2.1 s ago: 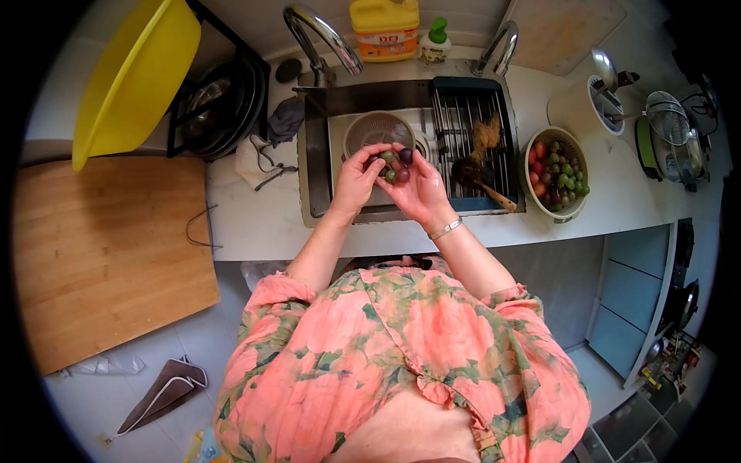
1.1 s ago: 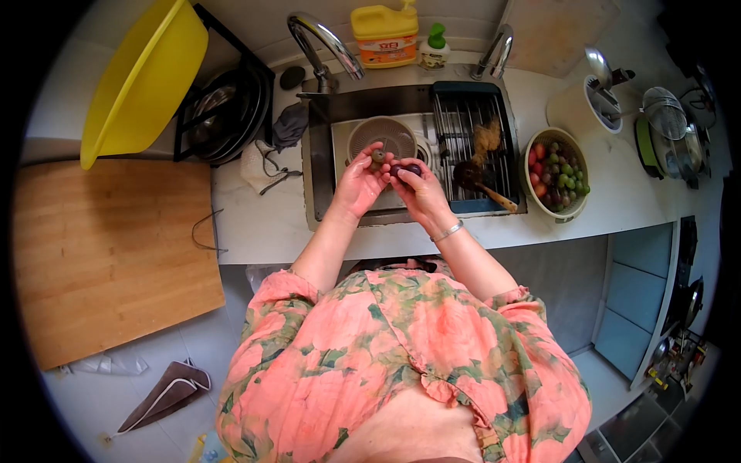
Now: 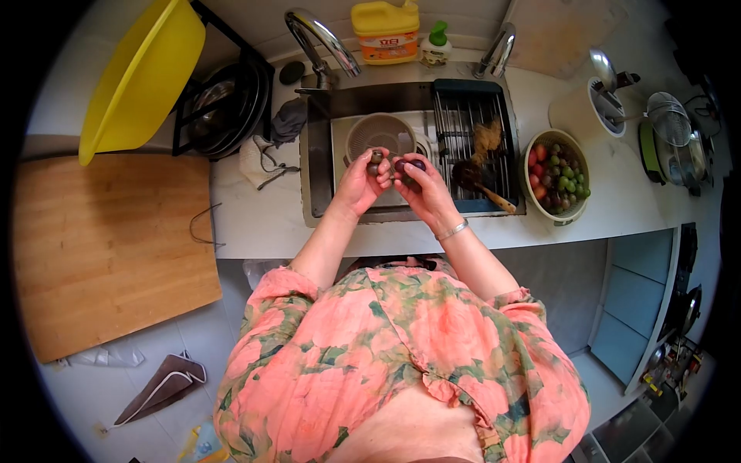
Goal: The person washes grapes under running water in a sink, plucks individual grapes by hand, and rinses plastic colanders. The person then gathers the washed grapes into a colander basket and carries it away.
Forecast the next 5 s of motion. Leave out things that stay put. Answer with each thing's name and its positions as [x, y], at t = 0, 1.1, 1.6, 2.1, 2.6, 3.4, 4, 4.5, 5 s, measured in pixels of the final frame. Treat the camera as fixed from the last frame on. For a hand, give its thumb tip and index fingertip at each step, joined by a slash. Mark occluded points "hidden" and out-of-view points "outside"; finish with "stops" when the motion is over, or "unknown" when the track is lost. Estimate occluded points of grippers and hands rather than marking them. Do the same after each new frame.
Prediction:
small bunch of purple and green grapes: [406, 170] [379, 184] [383, 177] [392, 175] [395, 173] [383, 178] [388, 173] [385, 169] [381, 173]
left hand: [370, 151]/[384, 152] [266, 271]/[260, 271] [361, 181]/[364, 164] [381, 180]/[379, 168] [385, 183]/[385, 168] [365, 156]/[376, 159] [387, 175]/[392, 161] [382, 173]/[389, 158] [379, 160]/[387, 172]
right hand: [408, 166]/[407, 159] [384, 173]/[374, 168] [400, 160]/[375, 157] [414, 160]/[392, 152] [415, 159]/[393, 149] [406, 174]/[403, 149] [393, 181]/[404, 154] [391, 178]/[401, 155] [392, 173]/[395, 158]

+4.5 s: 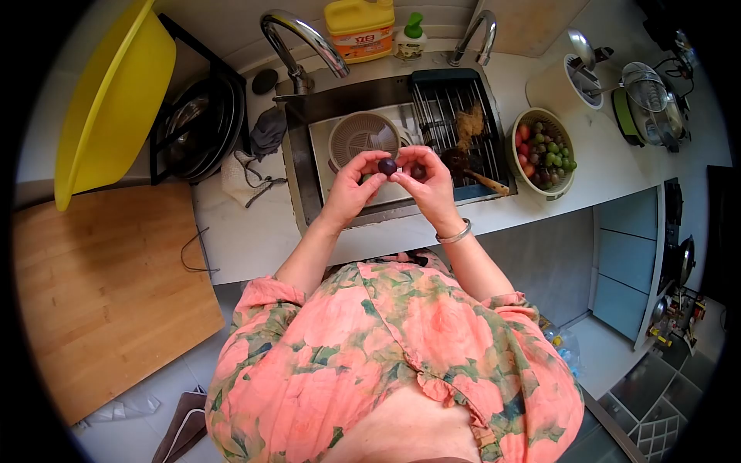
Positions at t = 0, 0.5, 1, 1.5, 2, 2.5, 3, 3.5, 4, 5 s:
beige colander nested in purple basin: [362, 141] [362, 141] [362, 141] [362, 141] [362, 141] [362, 141] [362, 141] [362, 141] [362, 141] [369, 164]
small bunch of purple and green grapes: [386, 169] [382, 173] [377, 176] [392, 190] [418, 192] [500, 164] [538, 137] hidden hidden hidden
single reddish grape: [418, 172] [414, 171] [413, 169] [423, 175] [440, 180] [516, 195] [502, 181] [485, 167] [464, 175] hidden
left hand: [383, 173]/[388, 157] [378, 160]/[387, 172] [380, 165]/[382, 156] [397, 169]/[402, 167] [427, 176]/[426, 168] [505, 141]/[508, 145] [541, 140]/[534, 130] [417, 174]/[419, 171] [338, 161]/[337, 166] [343, 175]/[346, 168]
right hand: [393, 177]/[400, 152] [393, 172]/[394, 156] [410, 175]/[408, 152] [423, 185]/[428, 153] [433, 185]/[433, 164] [510, 189]/[512, 185] [543, 197]/[541, 186] [482, 173]/[481, 160] [459, 180]/[459, 169] [466, 204]/[472, 197]

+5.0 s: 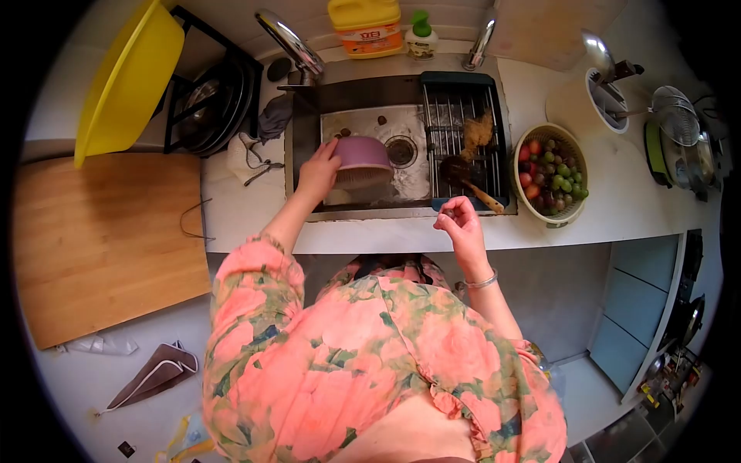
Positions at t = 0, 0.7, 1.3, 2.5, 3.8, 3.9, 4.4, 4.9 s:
beige colander nested in purple basin: [360, 161] [412, 178] [430, 199] [466, 180] [378, 125] [379, 125] [380, 138] [404, 103]
handful of loose brownish grapes: [344, 132] [344, 132] [344, 132] hidden hidden hidden [315, 187] [328, 158]
left hand: [330, 168]/[333, 162] [350, 156]/[352, 148] [372, 138]/[368, 129] [330, 205]/[328, 203] [301, 117]/[301, 110] [303, 128]/[306, 124] [311, 169]/[315, 167] [327, 137]/[336, 136]
right hand: [440, 215]/[447, 209] [448, 173]/[450, 175] [464, 192]/[465, 190] [495, 195]/[496, 191] [411, 139]/[410, 145] [413, 140]/[411, 146] [413, 133]/[415, 139] [429, 121]/[427, 112]

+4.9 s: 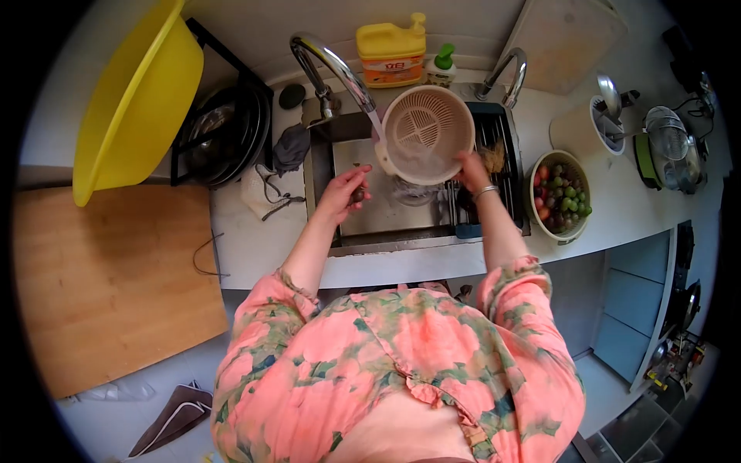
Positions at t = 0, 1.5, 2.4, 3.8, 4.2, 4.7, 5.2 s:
beige colander nested in purple basin: [426, 135] [427, 148] [334, 166] [420, 196] [454, 219] [470, 235] [433, 230]
handful of loose brownish grapes: [358, 193] [367, 147] hidden hidden hidden hidden hidden
left hand: [361, 174]/[368, 171] [363, 127]/[365, 129] [335, 160]/[337, 155] [352, 161]/[365, 151] [363, 183]/[369, 172] [381, 205]/[379, 192] [365, 223]/[366, 218]
right hand: [454, 155]/[449, 144] [477, 140]/[480, 147] [373, 145]/[376, 143] [471, 203]/[479, 184] [485, 207]/[494, 182] [490, 207]/[494, 182] [482, 204]/[476, 179]

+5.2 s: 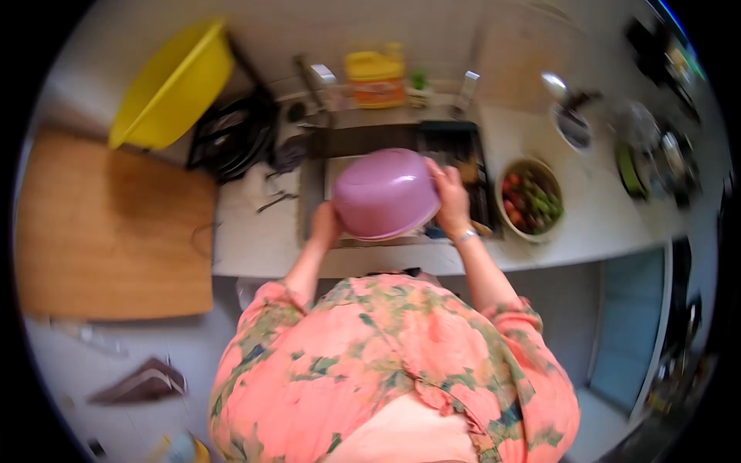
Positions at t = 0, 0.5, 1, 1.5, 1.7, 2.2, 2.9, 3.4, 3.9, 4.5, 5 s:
beige colander nested in purple basin: [386, 193] [305, 181] [293, 163] [224, 131] [211, 123] stops
single reddish grape: hidden hidden hidden hidden hidden hidden [406, 193] [402, 189] [395, 193] [397, 194] [392, 199]
handful of loose brownish grapes: hidden hidden hidden [231, 173] [218, 143] [274, 167] [374, 196] [364, 197] [371, 191] stops
left hand: [344, 214]/[345, 211] [330, 215]/[335, 231] [300, 201]/[303, 205] [226, 149]/[239, 149] [215, 126]/[228, 125] [264, 146]/[272, 147] [367, 184]/[382, 176] [361, 186]/[371, 181] [367, 187]/[375, 176] [376, 192]/[384, 181] [383, 198]/[384, 195]
right hand: [438, 186]/[428, 160] [346, 165]/[342, 138] [387, 180]/[387, 163] [400, 210]/[402, 203] [407, 220]/[408, 213] [439, 201]/[429, 197] [414, 194]/[408, 184] [413, 188]/[400, 187] [390, 203]/[398, 180] [395, 202]/[400, 190] [395, 205]/[392, 193]

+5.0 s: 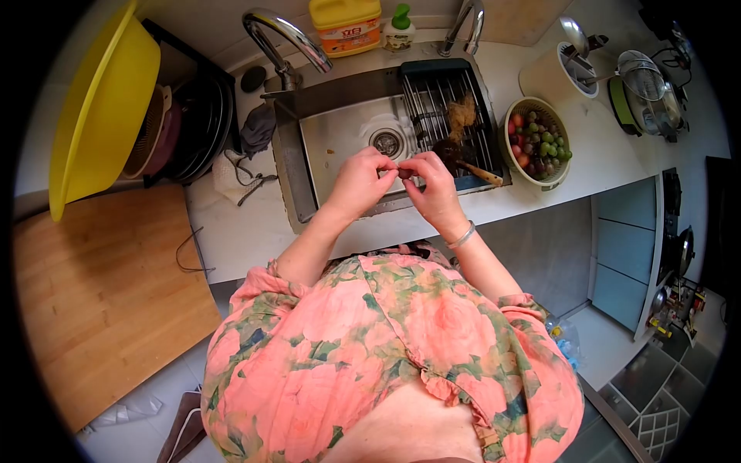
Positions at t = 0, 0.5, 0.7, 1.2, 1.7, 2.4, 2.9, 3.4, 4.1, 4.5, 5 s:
single reddish grape: [404, 172] [398, 175] [399, 170] [406, 164] [409, 162] [412, 163] [418, 165] [412, 171] [406, 174] [430, 190] hidden
handful of loose brownish grapes: [374, 165] [371, 165] [370, 166] [376, 166] [381, 166] [390, 166] [383, 161] hidden hidden [355, 161] [332, 211]
left hand: [393, 172]/[391, 167] [388, 173]/[384, 170] [387, 167]/[385, 169] [395, 168]/[397, 171] [400, 168]/[397, 163] [407, 167]/[405, 164] [400, 160]/[397, 157] [405, 177]/[402, 173] [392, 171]/[389, 169] [370, 163]/[371, 162] [344, 208]/[348, 207]
right hand: [408, 179]/[404, 167] [404, 182]/[400, 169] [401, 178]/[402, 162] [405, 174]/[413, 157] [412, 173]/[417, 163] [416, 171]/[422, 160] [426, 166]/[417, 160] [416, 176]/[415, 166] [416, 176]/[407, 165] [440, 189]/[422, 176] [575, 444]/[554, 445]

